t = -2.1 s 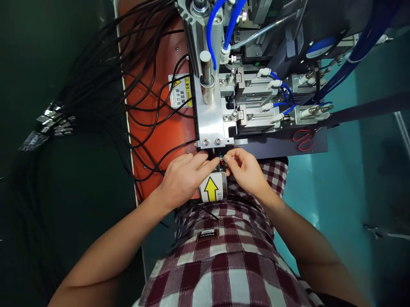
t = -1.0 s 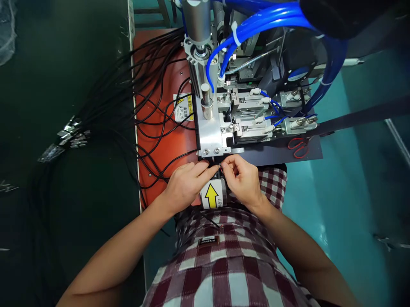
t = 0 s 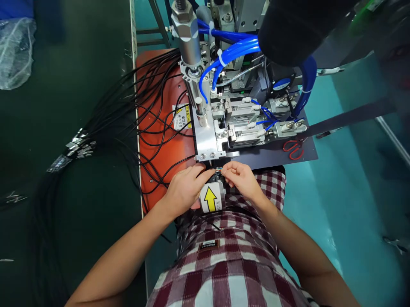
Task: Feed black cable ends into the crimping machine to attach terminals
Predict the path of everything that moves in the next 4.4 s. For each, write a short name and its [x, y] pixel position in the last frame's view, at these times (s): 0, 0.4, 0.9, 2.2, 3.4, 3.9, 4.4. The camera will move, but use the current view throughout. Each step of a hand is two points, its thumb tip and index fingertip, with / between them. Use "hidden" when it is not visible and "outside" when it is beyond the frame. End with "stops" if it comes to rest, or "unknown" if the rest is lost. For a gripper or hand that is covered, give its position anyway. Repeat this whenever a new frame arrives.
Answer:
left hand: [205, 176]/[213, 170] [204, 176]/[212, 172] [204, 179]/[213, 171] [195, 213]/[201, 207] [214, 187]/[218, 197] [215, 188]/[219, 187] [217, 187]/[216, 187]
right hand: [222, 169]/[224, 173] [220, 164]/[223, 171] [222, 162]/[223, 172] [249, 175]/[244, 183] [228, 174]/[223, 177] [220, 184]/[221, 190] [223, 185]/[222, 188]

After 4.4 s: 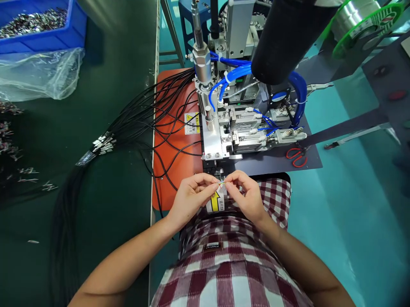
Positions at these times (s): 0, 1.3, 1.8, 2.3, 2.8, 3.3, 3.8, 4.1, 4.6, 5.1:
black cable: [221, 183] [221, 185] [220, 186] [218, 183] [218, 184] [221, 186] [219, 185] [219, 184] [220, 182] [220, 171]
left hand: [220, 184]/[220, 185] [223, 189]/[220, 187] [221, 188]/[220, 187] [217, 182]/[216, 185] [218, 182]/[216, 186] [222, 188]/[221, 191] [220, 184]/[218, 188] [220, 184]/[218, 188] [219, 187]/[218, 180] [207, 177]/[217, 172]
right hand: [226, 183]/[225, 187] [223, 185]/[225, 189] [222, 185]/[224, 191] [225, 181]/[225, 186] [223, 185]/[225, 190] [227, 185]/[227, 191] [223, 184]/[224, 187] [223, 185]/[222, 188] [223, 180]/[226, 185] [224, 169]/[226, 173]

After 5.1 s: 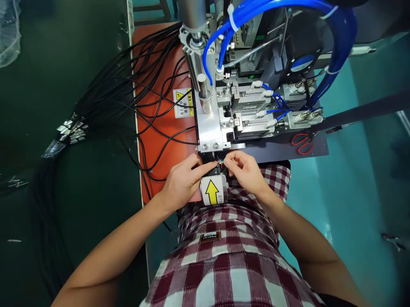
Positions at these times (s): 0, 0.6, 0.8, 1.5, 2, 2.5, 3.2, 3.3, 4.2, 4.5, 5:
right hand: [224, 160]/[226, 164] [224, 160]/[226, 164] [224, 160]/[225, 163] [225, 160]/[226, 164] [226, 160]/[227, 165] [226, 159]/[226, 161] [226, 159]/[225, 163] [226, 160]/[225, 164] [222, 159]/[223, 163] [225, 158]/[225, 162] [221, 167]/[222, 172]

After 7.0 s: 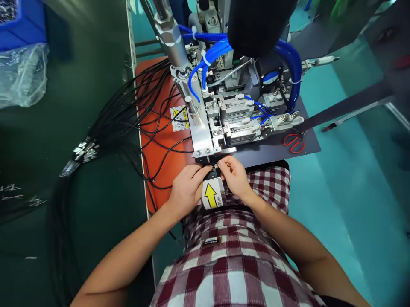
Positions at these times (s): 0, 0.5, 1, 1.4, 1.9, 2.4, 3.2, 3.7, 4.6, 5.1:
left hand: [202, 176]/[212, 169] [205, 176]/[213, 168] [193, 190]/[196, 173] [193, 189]/[194, 172] [187, 163]/[191, 150] [151, 209]/[164, 206] [187, 191]/[194, 186] [214, 196]/[218, 183] [211, 188]/[217, 169] [213, 179]/[210, 182]
right hand: [219, 161]/[221, 168] [218, 160]/[220, 169] [219, 161]/[220, 167] [219, 159]/[220, 167] [238, 166]/[236, 171] [252, 169]/[251, 175] [230, 181]/[229, 173] [218, 188]/[220, 188] [215, 184]/[216, 185] [213, 187]/[217, 190]

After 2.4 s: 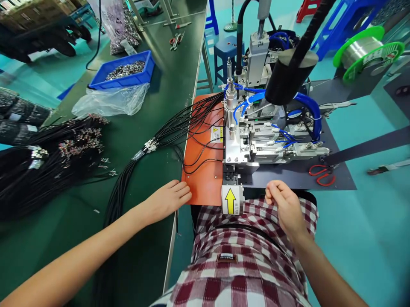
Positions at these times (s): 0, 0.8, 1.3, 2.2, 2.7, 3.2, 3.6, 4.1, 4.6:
left hand: [180, 199]/[189, 200] [212, 190]/[219, 187] [234, 197]/[239, 188] [233, 189]/[240, 176] [235, 183]/[233, 186] [236, 184]/[235, 186] [235, 184]/[235, 184] [236, 186]/[236, 185] [237, 186]/[236, 187]
right hand: [271, 184]/[269, 190] [250, 188]/[250, 182] [240, 190]/[240, 192] [237, 186]/[238, 189] [234, 191]/[237, 195] [239, 188]/[240, 189] stops

